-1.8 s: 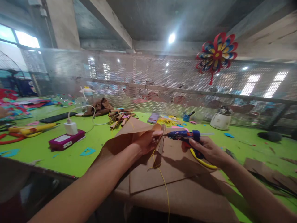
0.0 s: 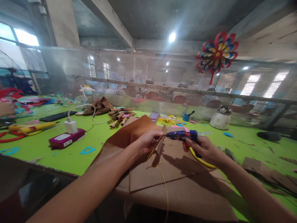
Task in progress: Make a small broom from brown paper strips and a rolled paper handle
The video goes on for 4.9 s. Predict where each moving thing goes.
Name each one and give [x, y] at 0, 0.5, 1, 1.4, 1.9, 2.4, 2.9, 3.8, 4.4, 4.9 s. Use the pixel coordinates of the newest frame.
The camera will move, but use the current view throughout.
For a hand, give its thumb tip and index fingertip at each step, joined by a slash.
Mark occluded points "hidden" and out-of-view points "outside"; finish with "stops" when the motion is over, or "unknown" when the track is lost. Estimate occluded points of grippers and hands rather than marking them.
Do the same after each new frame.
blue hot glue gun: [183, 136] [183, 137] [183, 137] [184, 136] [184, 137] [184, 138] [184, 139] [181, 144] stops
right hand: [187, 140]/[187, 151] [186, 142]/[187, 152] [187, 142]/[188, 152] [187, 141]/[189, 151] [187, 143]/[188, 153] [187, 144]/[189, 154] [187, 145]/[189, 154] [184, 150]/[188, 160] stops

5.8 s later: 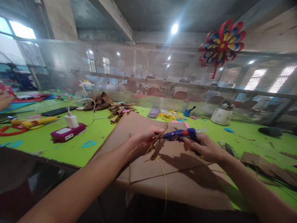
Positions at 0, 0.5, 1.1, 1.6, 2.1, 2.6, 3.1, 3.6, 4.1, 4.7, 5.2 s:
blue hot glue gun: [182, 134] [179, 142] [183, 132] [183, 136] [179, 141] [196, 125] [184, 132] [188, 135] stops
left hand: [164, 131]/[165, 135] [163, 131]/[164, 135] [165, 131]/[166, 133] [164, 130]/[165, 133] [163, 129]/[165, 131] [162, 127]/[163, 129] [163, 127]/[162, 131] [166, 128]/[165, 128] [166, 126]/[164, 129] [163, 123]/[161, 128] [162, 124]/[159, 129]
right hand: [184, 141]/[188, 151] [182, 147]/[186, 155] [186, 137]/[189, 148] [186, 141]/[188, 152] [183, 145]/[186, 156] [193, 127]/[189, 133] [186, 139]/[186, 136] [168, 132]/[169, 122] [162, 141]/[165, 126] [162, 144]/[164, 129] [162, 144]/[163, 130]

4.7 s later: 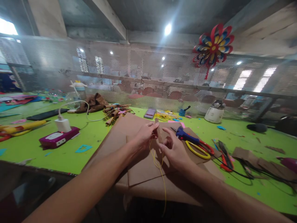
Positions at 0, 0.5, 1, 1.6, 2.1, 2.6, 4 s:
folded brown paper bundle: [158, 133] [158, 134] [157, 134] [158, 134] [160, 133] [161, 136] [162, 139]
left hand: [160, 124]/[158, 129] [159, 125]/[156, 130] [159, 124]/[157, 129] [160, 125]/[158, 129] [164, 125]/[161, 127] [166, 128]/[162, 130] [165, 128]/[165, 131]
right hand: [160, 145]/[161, 130] [160, 145]/[160, 131] [158, 144]/[160, 131] [158, 144]/[160, 130] [159, 140]/[160, 130] [162, 137]/[162, 127] [171, 129]/[168, 124]

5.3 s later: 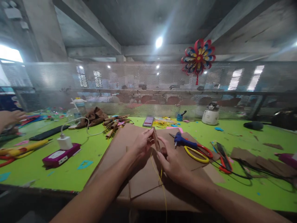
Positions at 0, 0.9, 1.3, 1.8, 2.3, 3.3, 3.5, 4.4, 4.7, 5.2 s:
folded brown paper bundle: [156, 141] [152, 142] [151, 144] [152, 149] [154, 158] [155, 155] [155, 155] [151, 160] [153, 161] [160, 149]
left hand: [154, 130]/[155, 132] [151, 126]/[150, 129] [154, 128]/[155, 129] [158, 134]/[159, 135] [167, 144]/[167, 146] [162, 138]/[162, 141] [163, 139]/[163, 142] [165, 150]/[168, 144] [167, 149]/[168, 145] [162, 139]/[167, 143]
right hand: [159, 154]/[157, 138] [162, 151]/[158, 140] [168, 143]/[165, 132] [170, 139]/[167, 132] [166, 144]/[164, 144] [187, 125]/[187, 120] [173, 139]/[167, 129] [164, 153]/[162, 154] [166, 154]/[162, 154] [172, 148]/[171, 147]

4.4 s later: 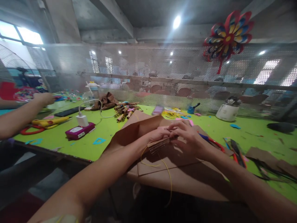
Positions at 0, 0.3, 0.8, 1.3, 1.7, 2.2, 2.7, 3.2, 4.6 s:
folded brown paper bundle: [159, 144] [160, 146] [169, 136] [181, 124] [183, 117] [181, 134] [177, 140] [175, 145] [158, 125]
yellow string: [163, 163] [164, 164] [165, 165] [180, 166] [181, 162] [180, 166] [180, 169] [179, 169] [166, 164]
left hand: [174, 137]/[177, 132] [175, 137]/[177, 133] [171, 127]/[176, 131] [169, 122]/[169, 130] [158, 112]/[158, 118] [172, 123]/[175, 130] [182, 135]/[187, 145] [183, 135]/[193, 147] [156, 114]/[159, 116]
right hand: [173, 140]/[170, 140] [174, 141]/[170, 141] [181, 137]/[180, 136] [194, 128]/[193, 124] [195, 122]/[196, 121] [194, 133]/[192, 129] [186, 140]/[179, 129] [192, 134]/[186, 129] [164, 147]/[159, 152]

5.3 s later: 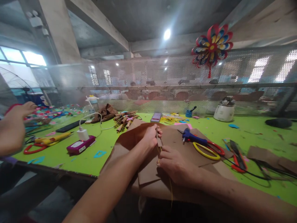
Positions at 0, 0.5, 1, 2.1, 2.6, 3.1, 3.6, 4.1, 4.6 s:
folded brown paper bundle: [159, 138] [160, 142] [160, 143] [153, 135] [162, 141] [171, 146] [173, 153] [171, 155] [157, 133]
yellow string: [170, 181] [170, 182] [170, 186] [153, 176] [149, 166] [154, 168] [158, 169] [157, 169] [158, 159]
left hand: [158, 125]/[158, 127] [156, 128]/[156, 129] [158, 129]/[158, 130] [156, 123]/[157, 124] [169, 129]/[172, 135] [180, 139]/[180, 146] [187, 144]/[183, 149] [185, 143]/[183, 148] [155, 120]/[159, 122]
right hand: [160, 165]/[164, 173] [160, 170]/[165, 179] [163, 175]/[164, 182] unknown

